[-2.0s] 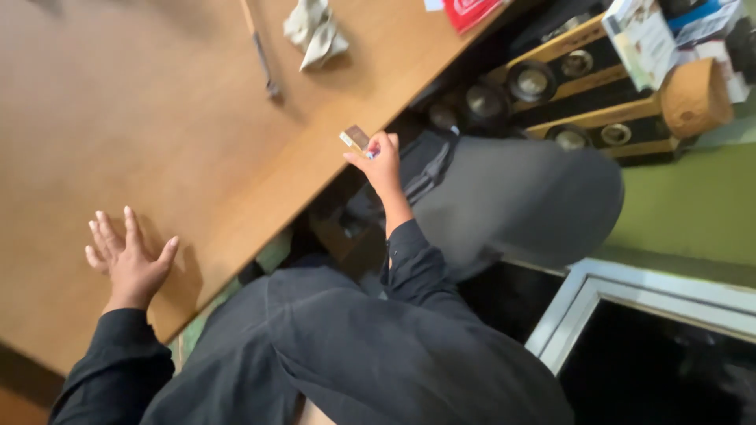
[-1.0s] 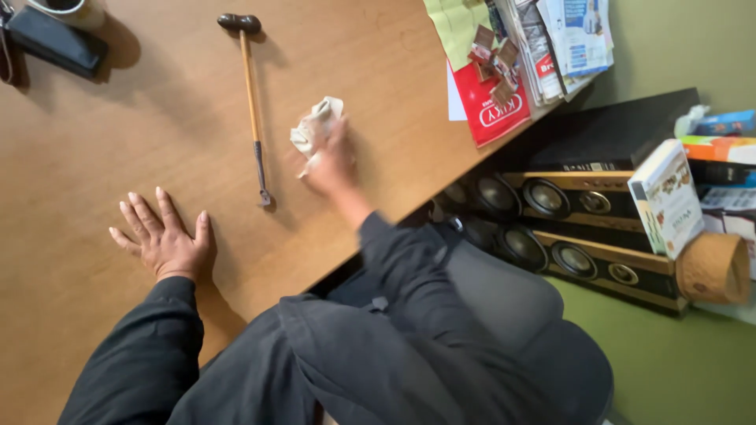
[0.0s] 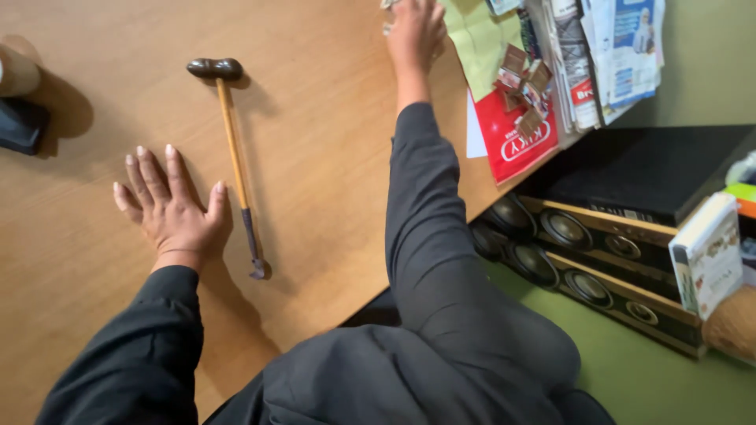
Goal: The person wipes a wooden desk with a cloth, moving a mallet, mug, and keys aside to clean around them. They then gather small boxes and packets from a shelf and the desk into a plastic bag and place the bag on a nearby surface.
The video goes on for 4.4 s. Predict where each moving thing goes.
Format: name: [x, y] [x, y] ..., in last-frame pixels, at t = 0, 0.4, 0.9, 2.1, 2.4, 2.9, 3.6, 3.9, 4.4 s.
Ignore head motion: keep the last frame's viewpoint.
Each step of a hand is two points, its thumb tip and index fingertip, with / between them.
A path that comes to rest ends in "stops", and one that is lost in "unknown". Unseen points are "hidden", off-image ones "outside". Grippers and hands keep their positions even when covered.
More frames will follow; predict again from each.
off-white cloth: [392, 9] [363, 95] [424, 53] [438, 23] [386, 98] [425, 13] [305, 69] [411, 2] [370, 118]
right hand: [398, 14]/[399, 5] [362, 103]/[360, 85] [415, 60]/[420, 40] [415, 51]/[425, 31] [377, 108]/[383, 91] [405, 14]/outside [298, 93]/[297, 69] [390, 14]/outside [370, 130]/[378, 117]

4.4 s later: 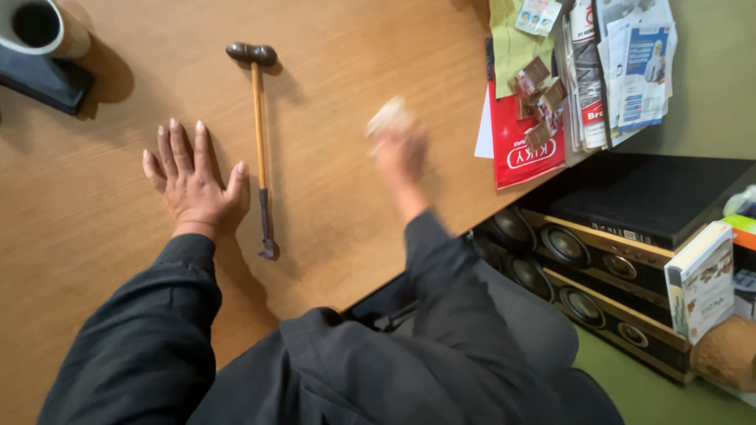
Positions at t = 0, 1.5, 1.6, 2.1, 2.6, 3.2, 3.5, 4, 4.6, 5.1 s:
off-white cloth: [387, 119] [442, 101] [399, 66] [386, 37] outside outside outside outside [241, 128] [444, 179]
wooden-handled mallet: [260, 144] [192, 200] [178, 220] [195, 149] [201, 140] [199, 140] [200, 137] [187, 133] [172, 130] [205, 159]
left hand: [243, 169]/[198, 126] [205, 260]/[194, 257] [188, 281]/[177, 277] [189, 209]/[180, 202] [192, 197]/[181, 193] [185, 193]/[176, 189] [186, 193]/[178, 189] [181, 194]/[173, 187] [186, 197]/[170, 184] [207, 225]/[195, 215]
right hand: [388, 130]/[397, 119] [419, 101]/[429, 91] [379, 76]/[390, 65] [372, 43]/[381, 27] outside outside outside outside [247, 159]/[228, 137] [392, 179]/[394, 164]

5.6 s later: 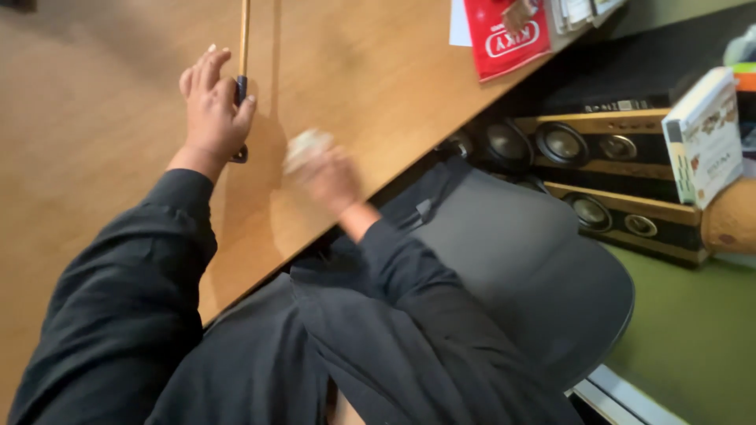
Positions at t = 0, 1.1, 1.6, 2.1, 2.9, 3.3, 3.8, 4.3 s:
off-white cloth: [308, 151] outside [399, 65] [345, 86] [247, 124] [94, 81] [219, 76] [141, 80]
wooden-handled mallet: [243, 41] [300, 5] outside outside stops
left hand: [251, 101]/[236, 97] [318, 70]/[304, 67] [350, 40]/[337, 31] [379, 77]/[365, 55] [57, 335]/outside [70, 335]/outside [62, 331]/outside [12, 100]/outside
right hand: [324, 135]/[321, 118] outside [396, 84]/[398, 67] [314, 167]/[319, 148] [246, 140]/[250, 128] [98, 107]/[105, 89] [185, 83]/[203, 76] [148, 109]/[131, 86]

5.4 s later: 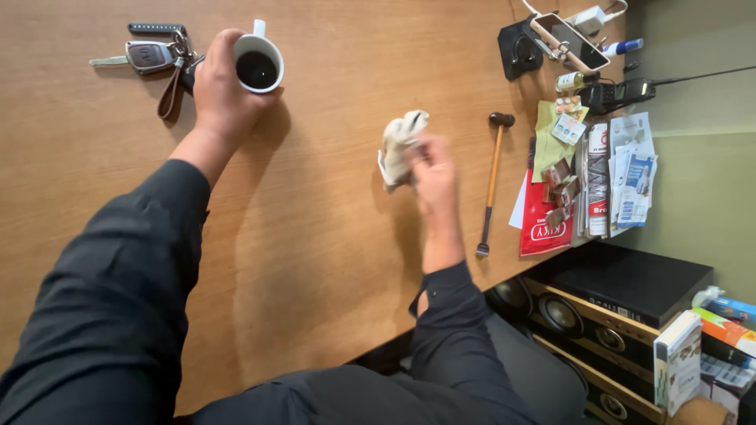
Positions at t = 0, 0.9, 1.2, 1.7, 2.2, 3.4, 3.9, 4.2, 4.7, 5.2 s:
off-white cloth: [400, 148] [420, 96] [371, 23] [322, 171] [400, 227] [234, 27] [108, 190] [247, 132] [178, 288] [118, 384]
white coffee mug: [255, 66] [256, 157] [233, 177] [274, 125] [351, 119] [359, 118] stops
keys with black pouch: [171, 65] [171, 65] [171, 65] [171, 65] [171, 65] [84, 220] outside outside outside outside
left hand: [278, 88]/[244, 37] [274, 166]/[244, 127] [257, 185]/[217, 147] [296, 145]/[264, 94] [361, 140]/[347, 96] [134, 236]/[83, 212] outside outside outside outside
right hand: [411, 151]/[413, 139] [390, 119]/[409, 94] [349, 58]/[357, 30] [262, 184]/[267, 155] [384, 256]/[392, 236] [201, 69]/[196, 31] [162, 221]/[139, 191] [239, 169]/[238, 153] [204, 331]/[208, 310] [130, 423]/[130, 401]

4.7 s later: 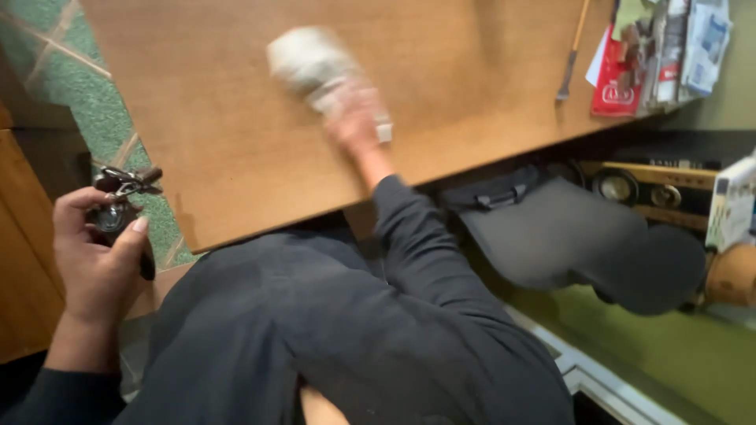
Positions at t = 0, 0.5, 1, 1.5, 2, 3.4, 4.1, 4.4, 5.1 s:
off-white cloth: [319, 71] [277, 138] [372, 40] [503, 127] [451, 116] [203, 151] [170, 35] outside outside
keys with black pouch: [121, 207] [153, 212] [282, 100] [355, 61] [426, 42] [412, 66] stops
left hand: [143, 224]/[111, 210] [168, 225]/[143, 209] [283, 113]/[266, 94] [358, 72]/[351, 54] [434, 49]/[428, 38] outside outside outside outside
right hand: [332, 120]/[339, 96] [281, 177]/[285, 155] [371, 75]/[379, 57] [468, 143]/[486, 131] [450, 147]/[460, 131] [181, 187]/[185, 157] [124, 44]/[134, 10] outside outside

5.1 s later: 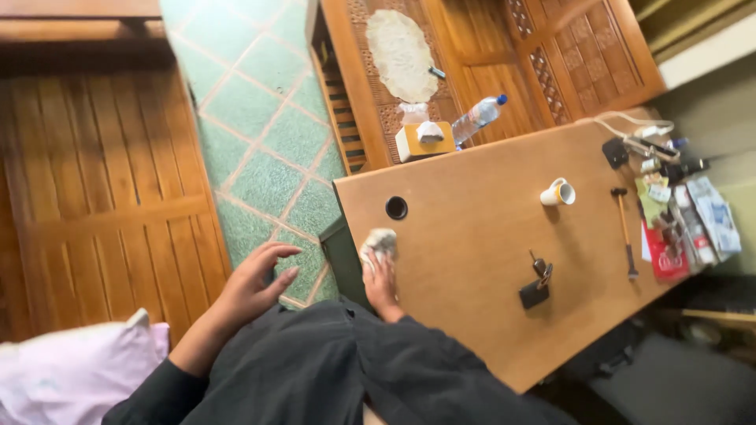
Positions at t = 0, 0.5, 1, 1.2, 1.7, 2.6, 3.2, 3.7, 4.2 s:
off-white cloth: [379, 247] [365, 162] [347, 120] [357, 108] [332, 16] outside [396, 27] [453, 116] [430, 149]
left hand: [294, 271]/[295, 250] [264, 167]/[268, 155] [300, 158]/[302, 149] [322, 154]/[321, 138] [321, 71]/[320, 56] [317, 19]/[315, 17] [361, 55]/[369, 59] [361, 79]/[364, 84] [345, 82]/[350, 86]
right hand: [364, 264]/[368, 247] [354, 207]/[360, 194] [369, 130]/[365, 131] [357, 137]/[363, 115] [339, 84]/[351, 62] [326, 65]/[340, 57] [380, 102]/[391, 100] [458, 191]/[467, 189] [408, 194]/[431, 194]

